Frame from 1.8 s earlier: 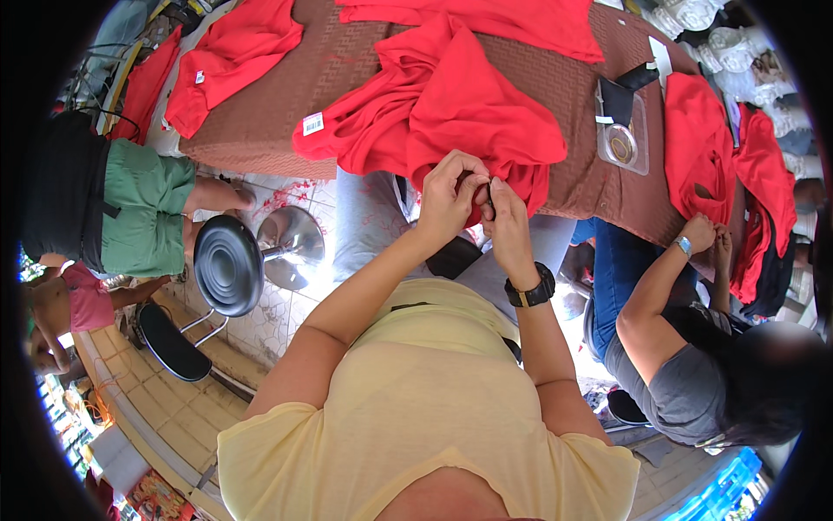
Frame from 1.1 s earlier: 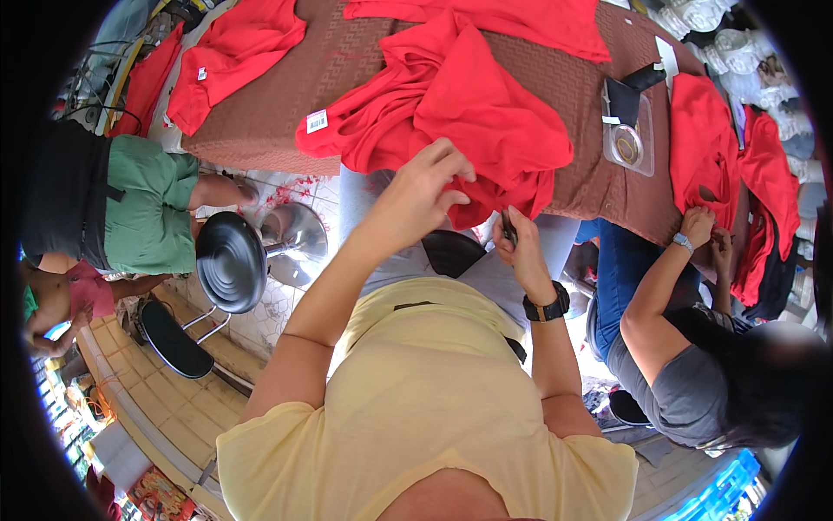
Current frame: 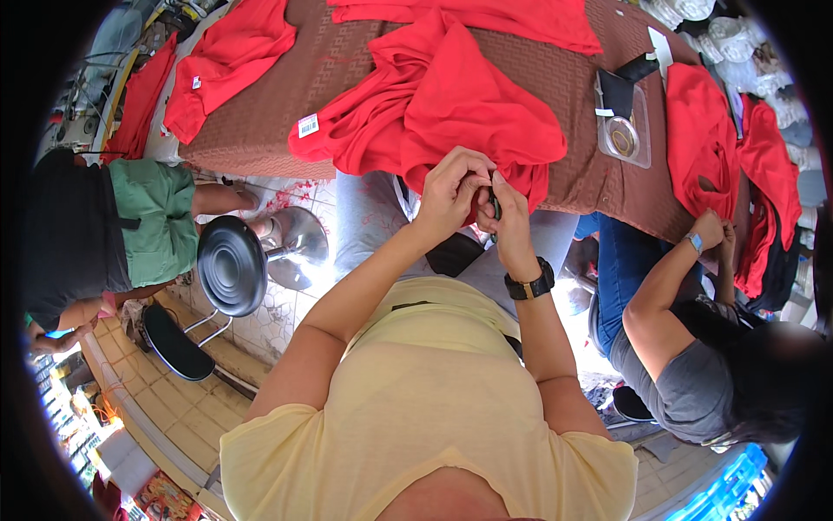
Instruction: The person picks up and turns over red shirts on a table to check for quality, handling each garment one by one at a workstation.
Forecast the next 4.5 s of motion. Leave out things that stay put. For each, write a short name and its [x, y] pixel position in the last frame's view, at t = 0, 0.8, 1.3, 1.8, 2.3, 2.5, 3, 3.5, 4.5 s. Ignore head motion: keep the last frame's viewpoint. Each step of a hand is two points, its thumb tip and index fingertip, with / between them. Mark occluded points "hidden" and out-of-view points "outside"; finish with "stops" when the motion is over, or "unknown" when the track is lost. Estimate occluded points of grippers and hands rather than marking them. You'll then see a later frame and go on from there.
red shirt with barcode sticker: [442, 111] [449, 110] [454, 115] [450, 106] [455, 111] [473, 100] [452, 94] [449, 104] [450, 110]
black thread snips: [493, 203] [579, 128] [575, 169] [542, 169] [580, 86] outside [481, 130] [501, 125] hidden
left hand: [482, 173]/[483, 176] [406, 108]/[406, 107] [368, 257]/[369, 244] [471, 151]/[460, 131] [393, 97]/[382, 75] [373, 115]/[362, 96] [404, 139]/[407, 120] [315, 179]/[307, 167] [347, 54]/[340, 36]
right hand: [502, 175]/[484, 202] [546, 105]/[557, 103] [543, 159]/[553, 153] [511, 163]/[527, 156] [544, 78]/[557, 87] outside [464, 125]/[453, 112] [482, 124]/[472, 112] [422, 50]/[428, 41]

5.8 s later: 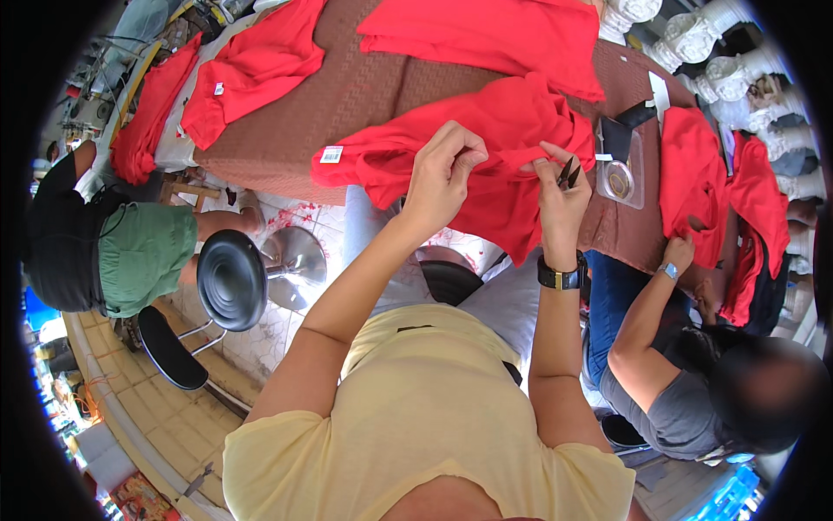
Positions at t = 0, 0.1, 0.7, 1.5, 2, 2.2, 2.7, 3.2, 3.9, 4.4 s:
black thread snips: [568, 175] [557, 180] [549, 187] [547, 198] [509, 195] [510, 196] [556, 178] [552, 188] [505, 193] hidden
left hand: [480, 151]/[477, 154] [477, 166]/[474, 167] [500, 163]/[496, 154] [503, 171]/[498, 169] [500, 177]/[499, 176] [502, 178]/[500, 177] [499, 164]/[497, 164] [498, 174]/[496, 171] [497, 165]/[496, 169] [502, 173]/[502, 176]
right hand: [535, 158]/[542, 150] [526, 159]/[540, 153] [518, 163]/[521, 167] [521, 173]/[524, 177] [517, 187]/[501, 208] [516, 182]/[503, 210] [533, 160]/[527, 174] [524, 168]/[516, 176] [515, 179]/[499, 195] [512, 169]/[502, 196]

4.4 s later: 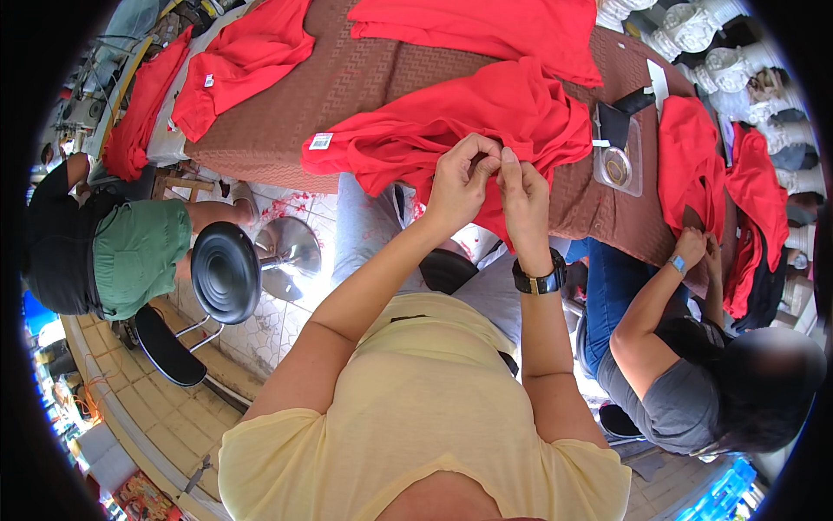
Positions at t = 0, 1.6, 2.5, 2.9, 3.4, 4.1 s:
red shirt with barcode sticker: [479, 117] [479, 125] [479, 121] [476, 124] [470, 136] [475, 134]
black thread snips: hidden [534, 179] [500, 197] [506, 193] [528, 223] [550, 193]
left hand: [497, 158]/[497, 161] [478, 185]/[474, 176] [485, 165]/[485, 165] [479, 186]/[475, 189] [438, 258]/[444, 247] [477, 179]/[476, 179]
right hand: [508, 155]/[497, 182] [512, 173]/[509, 159] [507, 181]/[486, 202] [511, 167]/[505, 204] [521, 187]/[521, 214] [525, 177]/[539, 163]

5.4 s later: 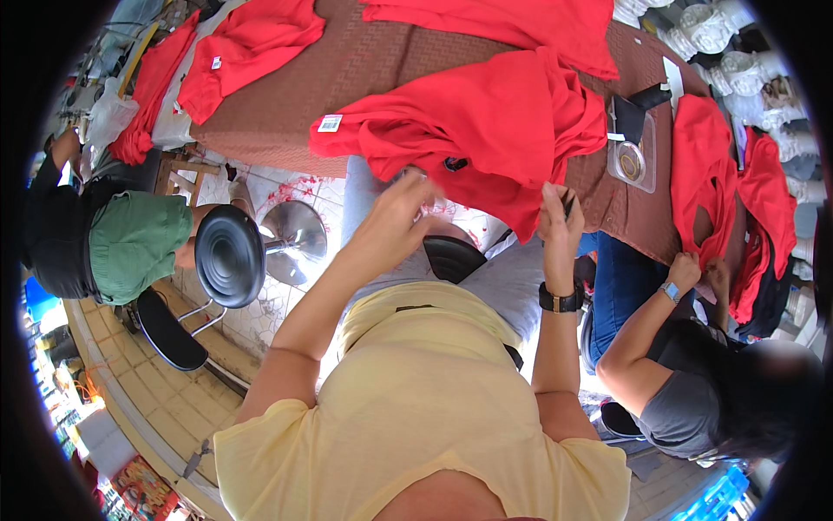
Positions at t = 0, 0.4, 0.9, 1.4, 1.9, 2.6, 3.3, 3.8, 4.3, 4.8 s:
red shirt with barcode sticker: [482, 128] [488, 121] [486, 119] [480, 109] [483, 104] [469, 107] [470, 105] [489, 117] [483, 128] [484, 134]
black thread snips: [568, 204] [592, 137] [605, 83] [614, 28] [585, 18] [540, 114] [526, 94] [541, 102] [567, 106] [558, 109]
left hand: [443, 226]/[437, 212] [423, 192]/[424, 187] [431, 87]/[433, 83] [399, 264]/[401, 244] [432, 90]/[429, 77] [387, 141]/[387, 124] [451, 76]/[433, 65] [484, 117]/[480, 98] [476, 84]/[483, 74] [498, 108]/[495, 86]
right hand: [546, 186]/[545, 203] [561, 115]/[575, 147] [574, 56]/[588, 82] [581, 3]/[583, 17] [552, 9]/[545, 15] [508, 109]/[512, 108] [502, 84]/[513, 83] [506, 91]/[511, 89] [534, 93]/[533, 82] [520, 98]/[524, 99]

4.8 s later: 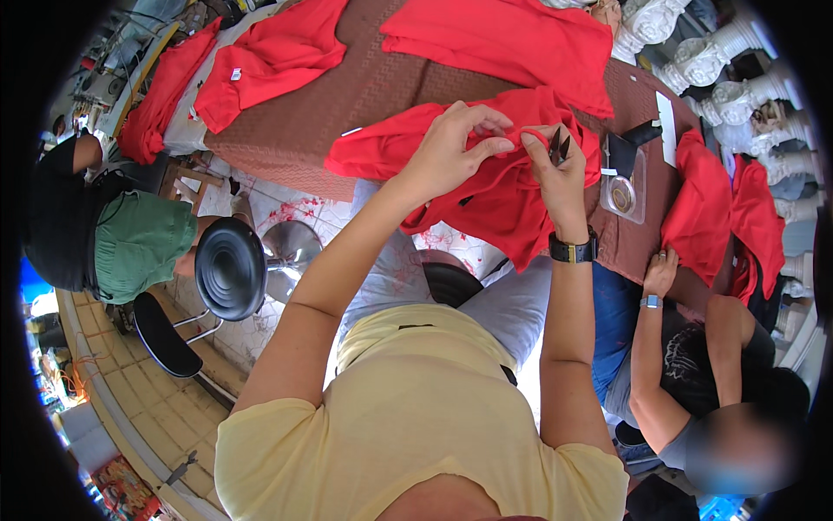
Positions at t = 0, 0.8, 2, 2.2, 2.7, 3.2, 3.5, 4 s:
red shirt with barcode sticker: [492, 169] [494, 135] [496, 145] [506, 143] [506, 159] [502, 171] [464, 116] [462, 146]
black thread snips: [558, 148] [508, 188] [550, 195] [549, 192] [559, 170] [553, 165] [579, 205] [551, 230]
left hand: [505, 145]/[503, 125] [500, 155]/[498, 158] [495, 191]/[481, 170] [496, 191]/[501, 159] [503, 154]/[496, 147] [499, 137]/[495, 130] outside [490, 119]/[488, 105]
right hand: [526, 137]/[529, 138] [519, 181]/[497, 198] [525, 178]/[545, 165] [526, 180]/[539, 166] [533, 162]/[532, 154] [529, 154]/[524, 149] [558, 192]/[558, 188] [536, 221]/[547, 216]

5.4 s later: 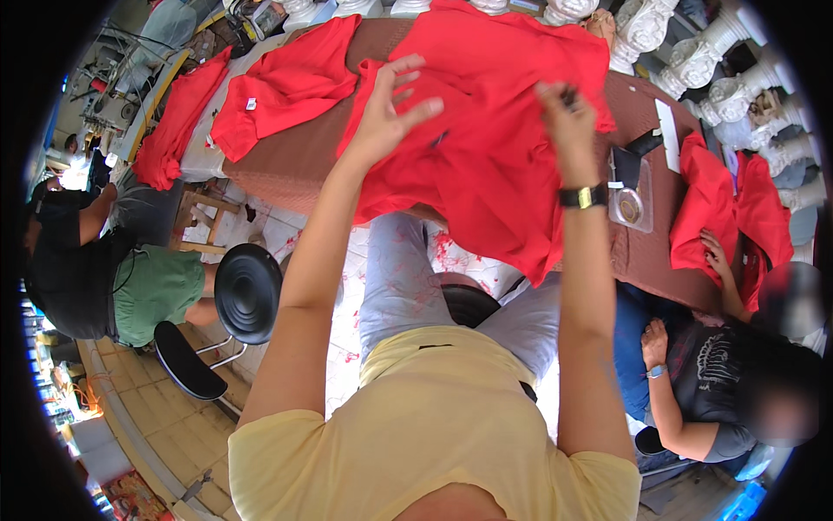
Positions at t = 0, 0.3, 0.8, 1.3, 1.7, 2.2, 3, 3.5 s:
red shirt with barcode sticker: [469, 156] [473, 144] [483, 161] [465, 129] [469, 146] [463, 128] [472, 143] [476, 135]
black thread snips: [569, 98] [594, 76] [570, 134] [660, 61] [552, 227] [468, 187] [472, 203] [475, 214]
left hand: [440, 111]/[432, 72] [385, 150]/[389, 118] [500, 142]/[494, 94] [390, 64]/[384, 48] [382, 204]/[381, 184] [385, 188]/[381, 175] [435, 240]/[431, 234] [449, 213]/[443, 189]
right hand: [539, 85]/[541, 94] [572, 66]/[573, 86] [547, 129]/[540, 127] [631, 53]/[635, 49] [530, 221]/[540, 211] [456, 187]/[456, 174] [517, 186]/[516, 167] [461, 211]/[458, 196]

